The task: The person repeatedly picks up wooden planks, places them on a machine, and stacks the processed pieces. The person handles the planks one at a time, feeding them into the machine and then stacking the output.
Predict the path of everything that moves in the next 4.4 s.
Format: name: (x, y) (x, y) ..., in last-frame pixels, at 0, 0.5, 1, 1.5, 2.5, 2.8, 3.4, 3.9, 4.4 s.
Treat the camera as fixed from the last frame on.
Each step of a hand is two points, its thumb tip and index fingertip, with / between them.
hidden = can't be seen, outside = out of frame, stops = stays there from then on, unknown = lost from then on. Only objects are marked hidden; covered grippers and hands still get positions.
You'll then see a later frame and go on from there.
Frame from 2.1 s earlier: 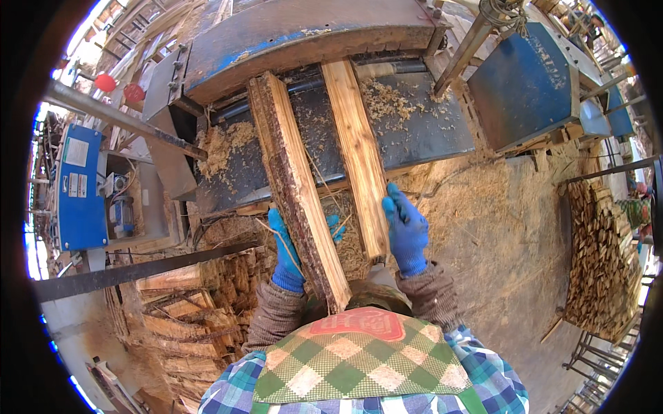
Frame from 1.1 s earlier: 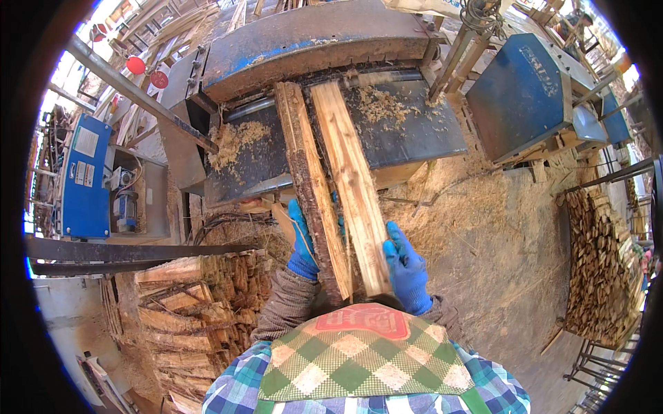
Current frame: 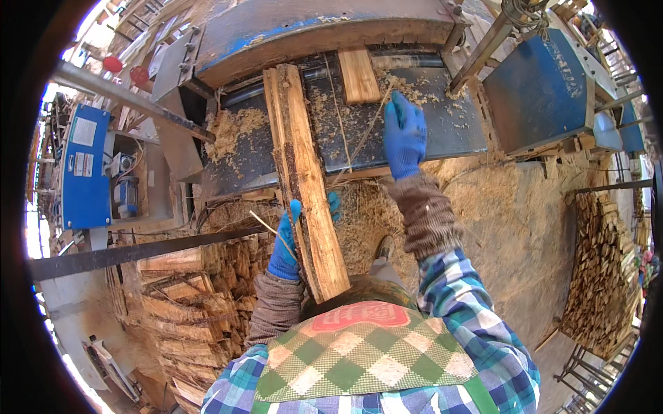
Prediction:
bundle of bark-edged planks: (302, 181) (308, 185) (309, 177) (311, 170) (318, 164) (308, 142) (240, 17) hidden hidden
narrow bark-edged plank: hidden (372, 178) (392, 149) (378, 87) hidden hidden hidden hidden hidden
light wooden plank: hidden hidden hidden (324, 165) (394, 152) (388, 115) hidden hidden hidden
left hand: (292, 202)/(323, 191) (308, 208)/(326, 197) (286, 194)/(322, 180) (322, 208)/(316, 194) (332, 199)/(311, 189) (334, 201)/(328, 194) (269, 44)/(225, 47) (285, 375)/(289, 359) outside/(239, 398)
right hand: (388, 105)/(397, 95) (396, 251)/(407, 228) (418, 204)/(425, 188) (408, 97)/(417, 90) (417, 208)/(422, 192) (412, 144)/(419, 131) (411, 94)/(419, 87) (274, 279)/(257, 264) (215, 389)/(215, 362)

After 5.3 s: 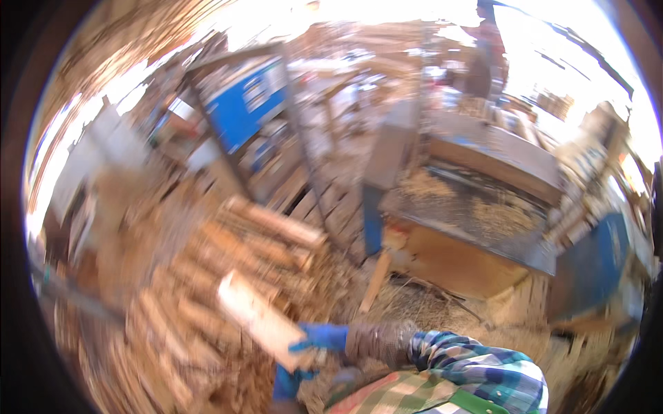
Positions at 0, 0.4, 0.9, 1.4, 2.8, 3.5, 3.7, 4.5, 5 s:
short pale plank: (263, 321) (389, 286) (459, 244) (471, 234) (464, 187) hidden hidden hidden hidden
bundle of bark-edged planks: (249, 329) (315, 266) (439, 232) (444, 237) (407, 225) (428, 230) (426, 235) (421, 233) (412, 241)
short pale plank: hidden hidden hidden hidden (413, 240) (460, 243) (474, 224) (476, 199) hidden
left hand: (283, 353)/(298, 346) (341, 320)/(355, 300) (427, 232)/(450, 244) (432, 241)/(452, 251) (385, 228)/(421, 244) (414, 226)/(441, 236) (412, 230)/(433, 246) (400, 235)/(433, 252) (401, 244)/(409, 250)
right hand: (292, 346)/(283, 335) (416, 343)/(400, 315) (449, 280)/(426, 285) (437, 289)/(462, 265) (467, 215)/(468, 207) (466, 268)/(477, 256) (481, 240)/(486, 236) (495, 202)/(496, 204) (427, 286)/(425, 282)

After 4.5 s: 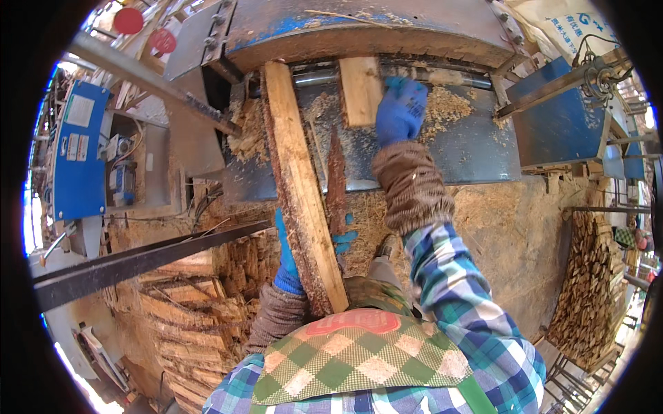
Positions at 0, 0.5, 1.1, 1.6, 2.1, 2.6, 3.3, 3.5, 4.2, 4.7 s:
bundle of bark-edged planks: (300, 188) (291, 220) hidden hidden hidden hidden hidden hidden hidden hidden
long bark-edged plank: hidden (308, 195) (442, 188) (441, 153) (429, 88) hidden hidden hidden hidden hidden
plank with reddish bark: hidden hidden (339, 187) (349, 179) (346, 182) (420, 189) (456, 132) (453, 102) hidden hidden
left hand: (275, 212)/(329, 202) (278, 239)/(295, 228) (340, 238)/(343, 214) (357, 211)/(364, 203) (359, 212)/(369, 205) (428, 228)/(423, 211) (462, 195)/(447, 158) (456, 158)/(436, 128) (216, 337)/(218, 318) (206, 349)/(215, 328)
right hand: (394, 85)/(397, 87) (338, 270)/(338, 250) (449, 264)/(446, 264) (456, 207)/(470, 193) (456, 124)/(462, 121) (434, 262)/(448, 239) (475, 161)/(481, 144) (465, 111)/(468, 97) (207, 321)/(203, 288) (197, 330)/(207, 318)

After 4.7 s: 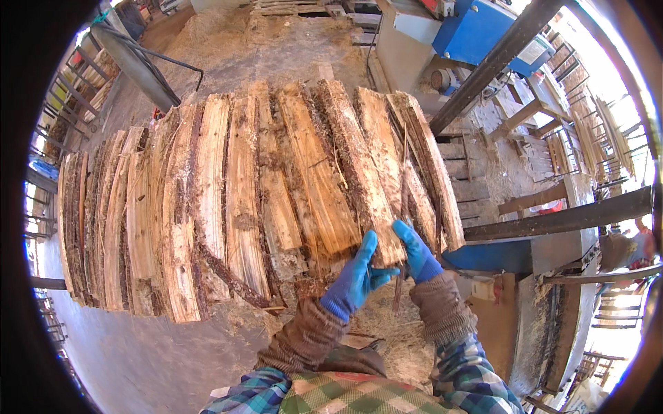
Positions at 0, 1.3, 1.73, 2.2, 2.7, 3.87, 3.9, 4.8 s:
bundle of bark-edged planks: (357, 171) (500, 362) (493, 342) (494, 331) (494, 324) (488, 296) (488, 296) (491, 320)
long bark-edged plank: hidden hidden (492, 369) (507, 387) (506, 390) hidden hidden hidden
left hand: (371, 235)/(384, 240) (495, 377)/(510, 381) (495, 356)/(491, 358) (501, 348)/(494, 350) (506, 342)/(498, 343) (488, 325)/(479, 323) (487, 325)/(478, 322) (504, 319)/(501, 318)
right hand: (397, 224)/(384, 221) (449, 403)/(444, 389) (454, 403)/(458, 398) (479, 413)/(484, 410) outside/(485, 411) (519, 352)/(533, 346) (518, 341)/(532, 332) (466, 383)/(473, 373)

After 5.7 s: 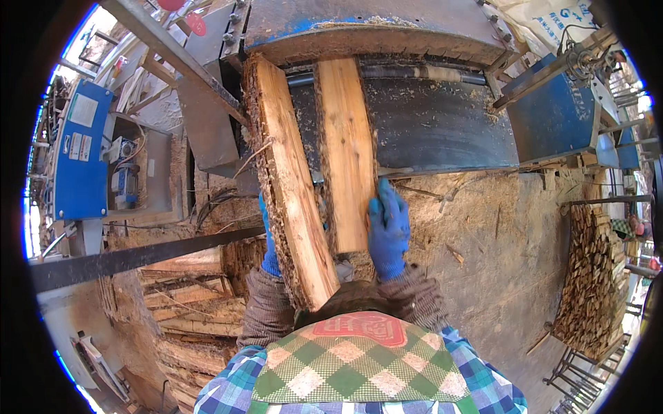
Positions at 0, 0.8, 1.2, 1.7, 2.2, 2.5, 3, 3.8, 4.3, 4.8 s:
bundle of bark-edged planks: (290, 186) (289, 207) (277, 190) (278, 183) (280, 187) (291, 193) hidden hidden hidden hidden
wide bark-edged plank: hidden (326, 195) (323, 185) (313, 142) (309, 74) hidden hidden hidden hidden hidden
wide light plank: hidden hidden hidden hidden hidden (314, 187) (314, 160) hidden hidden hidden
orange-brown bark-edged plank: hidden hidden hidden hidden hidden hidden (274, 184) (277, 181) (386, 178) (376, 121)
left hand: (278, 195)/(305, 184) (263, 233)/(296, 207) (257, 212)/(284, 192) (261, 216)/(295, 208) (257, 209)/(295, 192) (298, 213)/(281, 190) (264, 207)/(291, 196) (282, 203)/(282, 185) (387, 274)/(360, 237) (382, 188)/(365, 157)
right hand: (376, 205)/(385, 186) (357, 256)/(363, 223) (345, 241)/(360, 210) (340, 167)/(352, 147) (340, 106)/(352, 95) (324, 267)/(343, 225) (337, 206)/(353, 181) (319, 179)/(327, 147) (405, 230)/(414, 203) (409, 145)/(417, 128)

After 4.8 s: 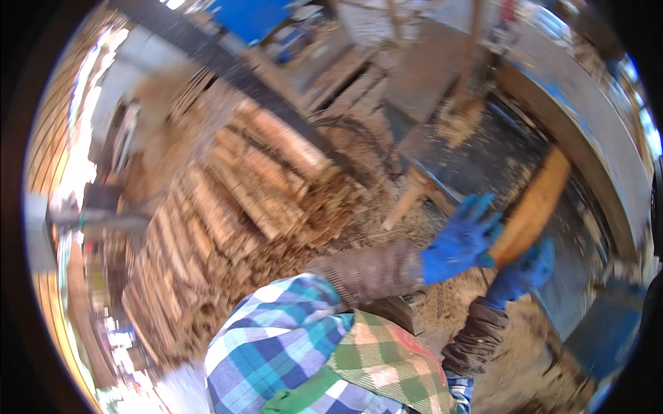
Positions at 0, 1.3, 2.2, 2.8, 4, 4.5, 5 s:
bundle of pale planks: hidden (210, 217) (354, 248) (441, 247) (463, 209) (427, 203) (429, 171)
light wooden plank: hidden hidden hidden (477, 256) (566, 195) hidden hidden
wide pale plank: hidden hidden hidden hidden hidden (471, 228) (472, 193)
left hand: (491, 256)/(501, 222) (238, 268)/(246, 264) (334, 274)/(361, 256) (433, 251)/(463, 261) (430, 204)/(464, 218) (399, 219)/(420, 223) (404, 186)/(418, 194)
right hand: (533, 247)/(548, 241) (241, 223)/(252, 221) (400, 359)/(420, 324) (440, 316)/(446, 305) (559, 247)/(566, 250) (437, 287)/(466, 275) (442, 252)/(467, 245)

